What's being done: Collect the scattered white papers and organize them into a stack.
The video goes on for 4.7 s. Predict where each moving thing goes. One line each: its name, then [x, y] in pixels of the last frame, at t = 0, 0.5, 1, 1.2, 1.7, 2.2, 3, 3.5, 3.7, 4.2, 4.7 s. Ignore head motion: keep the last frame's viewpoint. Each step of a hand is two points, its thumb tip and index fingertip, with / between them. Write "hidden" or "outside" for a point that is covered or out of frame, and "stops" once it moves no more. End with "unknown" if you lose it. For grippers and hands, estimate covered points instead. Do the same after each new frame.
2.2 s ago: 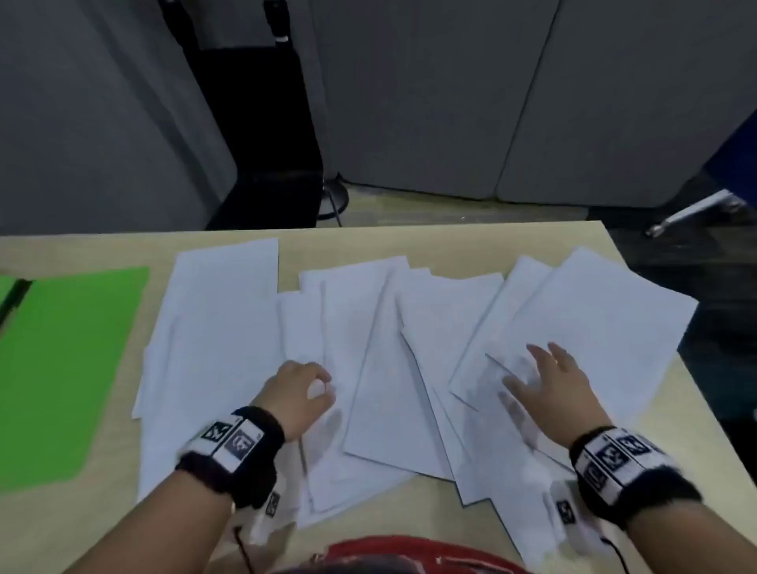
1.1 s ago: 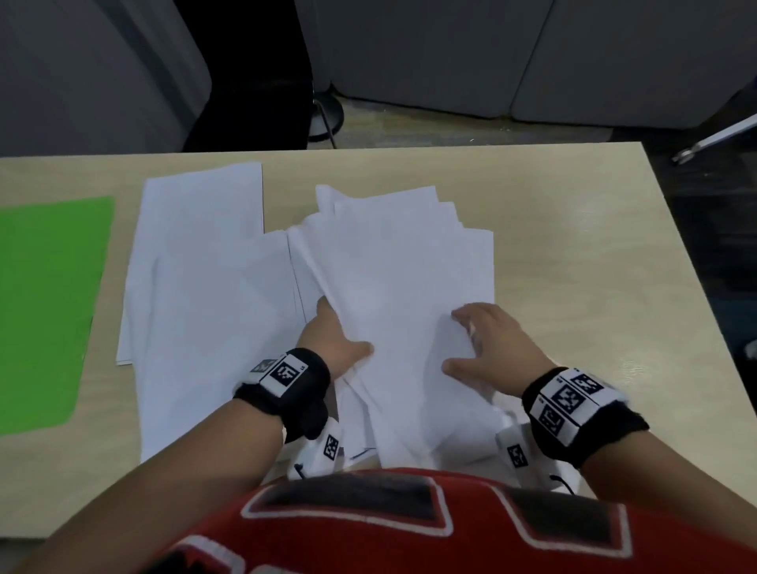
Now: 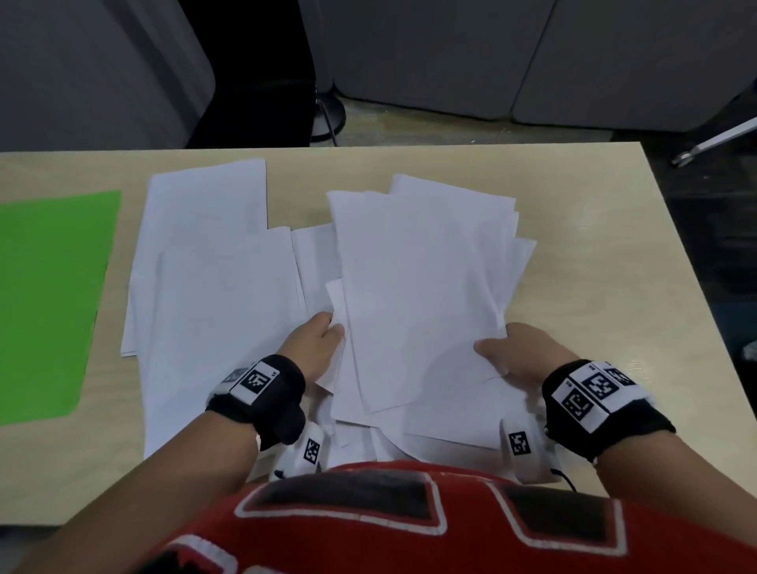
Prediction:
stack of white papers: [414, 314] [424, 322] [422, 320] [426, 315] [406, 320] [396, 319] [358, 330] [418, 319] [435, 277] [418, 251] [363, 329]
left hand: [337, 323]/[339, 327] [344, 393]/[341, 396] [354, 331]/[346, 325] [369, 383]/[354, 373] [380, 315]/[345, 310] [342, 333]/[338, 311] [267, 341]/[215, 322] [244, 334]/[174, 314] [238, 335]/[180, 321] [281, 340]/[246, 325] [286, 309]/[255, 311]
right hand: [481, 345]/[497, 351] [491, 338]/[500, 339] [495, 310]/[513, 301] [508, 308]/[509, 313] [464, 322]/[481, 315] [464, 321]/[467, 309] [428, 343]/[446, 328] [517, 320]/[504, 305] [535, 294]/[517, 270] [505, 281]/[502, 251] [436, 308]/[454, 301]

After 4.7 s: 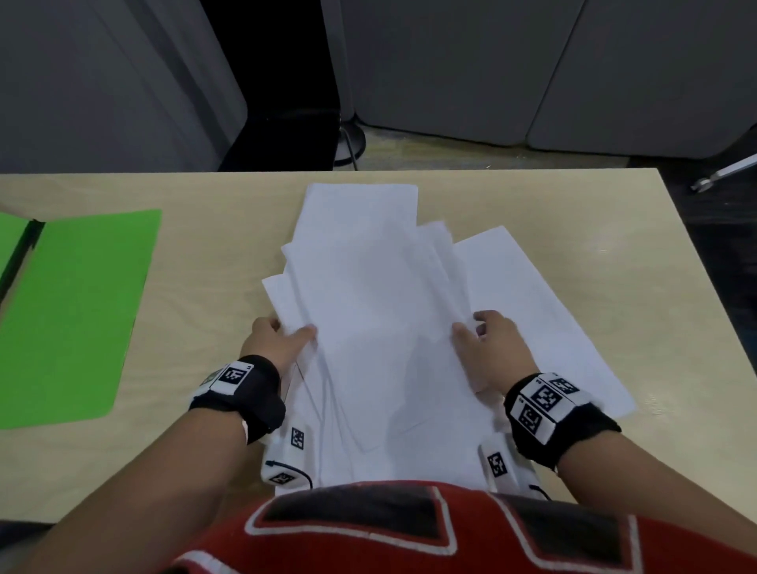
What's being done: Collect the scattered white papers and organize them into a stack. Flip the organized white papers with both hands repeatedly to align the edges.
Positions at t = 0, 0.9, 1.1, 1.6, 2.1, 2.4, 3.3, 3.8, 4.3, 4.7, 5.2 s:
stack of white papers: [384, 343] [382, 343] [397, 340] [394, 355] [388, 341] [389, 309] [441, 218] [428, 267] [424, 275] [422, 276] [419, 253]
left hand: [311, 322]/[281, 324] [283, 316]/[278, 305] [287, 334]/[281, 308] [314, 401]/[325, 371] [351, 354]/[326, 320] [339, 348]/[338, 326] [348, 247]/[327, 207] [329, 237]/[283, 171] [311, 208]/[282, 164] [290, 192]/[312, 164] [383, 297]/[384, 263]
right hand: [457, 324]/[474, 319] [569, 240]/[592, 234] [505, 270]/[525, 261] [473, 351]/[497, 324] [433, 360]/[436, 313] [444, 337]/[466, 308] [535, 267]/[562, 231] [532, 272]/[607, 210] [526, 258]/[608, 191] [530, 246]/[581, 190] [459, 283]/[463, 258]

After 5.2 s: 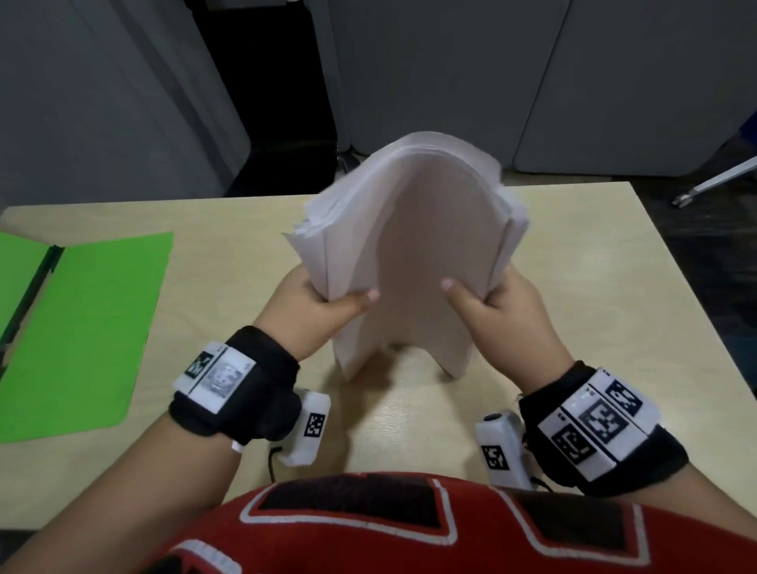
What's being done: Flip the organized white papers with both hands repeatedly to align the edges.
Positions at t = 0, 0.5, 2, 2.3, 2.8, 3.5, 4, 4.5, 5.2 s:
stack of white papers: [412, 249] [404, 251] [412, 239] [412, 240] [415, 240] [390, 241] [383, 307] [382, 278] [394, 265]
left hand: [381, 287]/[381, 257] [358, 264]/[370, 258] [361, 264]/[364, 264] [368, 270]/[370, 266] [366, 268]/[361, 256] [315, 259]/[319, 243] [313, 275]/[311, 250] [273, 268]/[272, 244] [310, 281]/[294, 261]
right hand: [447, 275]/[450, 253] [460, 264]/[447, 250] [465, 257]/[454, 242] [448, 267]/[446, 251] [479, 250]/[478, 224] [445, 281]/[489, 248] [458, 277]/[456, 270] [498, 260]/[492, 247] [482, 274]/[492, 260]

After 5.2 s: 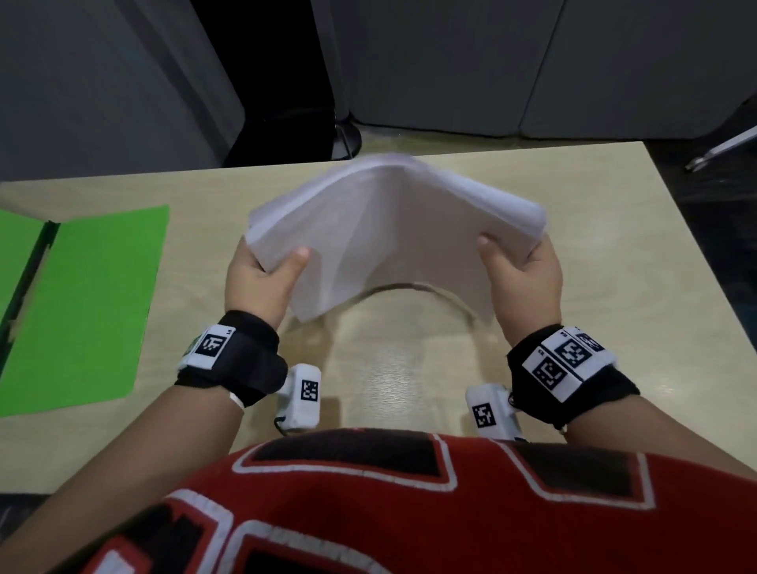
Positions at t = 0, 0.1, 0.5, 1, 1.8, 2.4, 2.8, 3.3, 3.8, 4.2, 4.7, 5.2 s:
stack of white papers: [393, 231] [384, 235] [380, 234] [394, 229] [392, 242] [406, 240] [425, 219] [418, 214] [392, 223] [413, 228] [407, 205] [405, 215]
left hand: [307, 249]/[290, 229] [316, 263]/[298, 243] [307, 264]/[286, 248] [306, 259]/[298, 244] [308, 261]/[304, 242] [329, 207]/[303, 154] [349, 201]/[304, 188] [348, 178]/[358, 169] [319, 178]/[311, 111] [365, 233]/[349, 170] [339, 199]/[348, 187] [336, 223]/[315, 190]
right hand: [484, 238]/[494, 223] [471, 253]/[472, 241] [461, 257]/[461, 247] [472, 243]/[467, 242] [475, 252]/[486, 235] [492, 209]/[481, 193] [520, 198]/[557, 141] [511, 192]/[512, 168] [441, 224]/[436, 232] [465, 212]/[476, 185] [485, 207]/[480, 191] [478, 219]/[479, 249]

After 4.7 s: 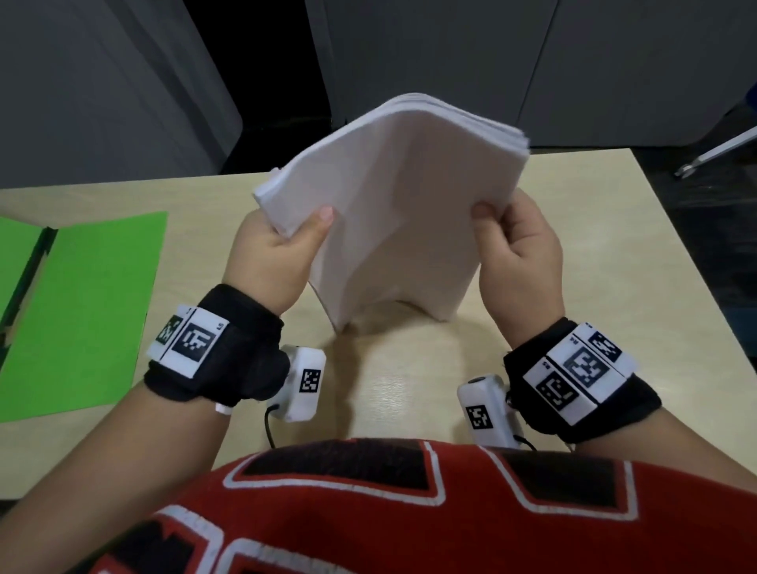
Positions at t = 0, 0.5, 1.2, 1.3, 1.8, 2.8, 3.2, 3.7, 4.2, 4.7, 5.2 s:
stack of white papers: [402, 207] [400, 217] [395, 214] [395, 214] [394, 210] [407, 200] [399, 192] [394, 187] [385, 220] [390, 272] [384, 235]
left hand: [336, 202]/[345, 189] [333, 225]/[313, 193] [304, 182]/[270, 215] [311, 193]/[271, 206] [304, 213]/[274, 225] [343, 230]/[340, 224] [334, 237]/[335, 234] [337, 248]/[334, 246] [304, 224]/[305, 240] [319, 244]/[319, 239] [285, 219]/[276, 203]
right hand: [477, 209]/[472, 193] [471, 221]/[472, 249] [465, 224]/[458, 237] [467, 221]/[461, 239] [468, 223]/[464, 241] [463, 238]/[460, 244] [471, 228]/[467, 229] [455, 235]/[457, 244] [450, 252]/[453, 251] [455, 238]/[458, 250] [479, 224]/[475, 223]

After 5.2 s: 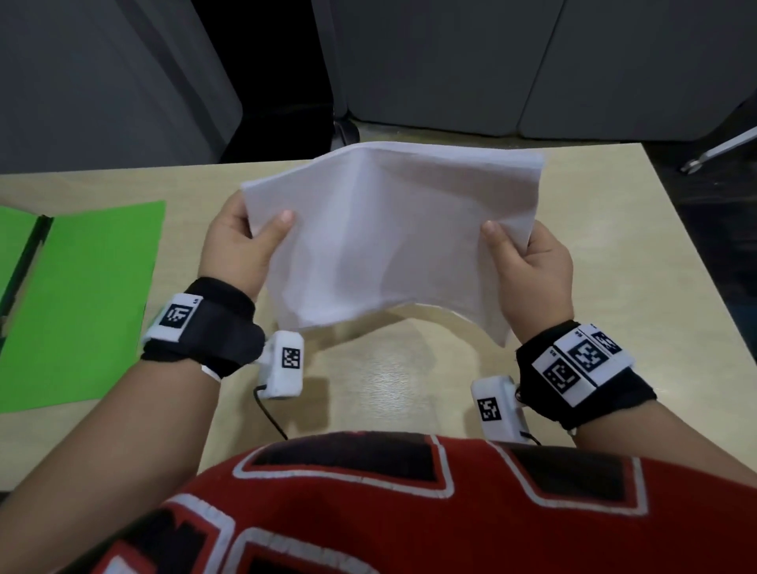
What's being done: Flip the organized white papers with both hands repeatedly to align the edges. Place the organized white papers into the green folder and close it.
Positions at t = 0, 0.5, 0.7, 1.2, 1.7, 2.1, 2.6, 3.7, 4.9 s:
stack of white papers: [390, 231] [402, 245] [411, 218] [414, 233] [396, 236] [388, 268] [405, 258] [322, 253] [341, 231]
green folder: [67, 304] [67, 304] [67, 304] [67, 304] [67, 304] [67, 304] [67, 304] [67, 304] [157, 284]
left hand: [288, 213]/[279, 196] [324, 260]/[318, 247] [320, 254]/[310, 241] [339, 277]/[328, 271] [335, 274]/[288, 234] [359, 246]/[387, 226] [328, 227]/[339, 212] [220, 262]/[219, 252] [248, 298]/[233, 292]
right hand: [490, 222]/[485, 221] [476, 259]/[476, 255] [491, 246]/[497, 237] [471, 271]/[471, 277] [499, 258]/[484, 255] [482, 273]/[443, 239] [500, 255]/[527, 236] [389, 257]/[372, 246] [401, 233]/[384, 241]

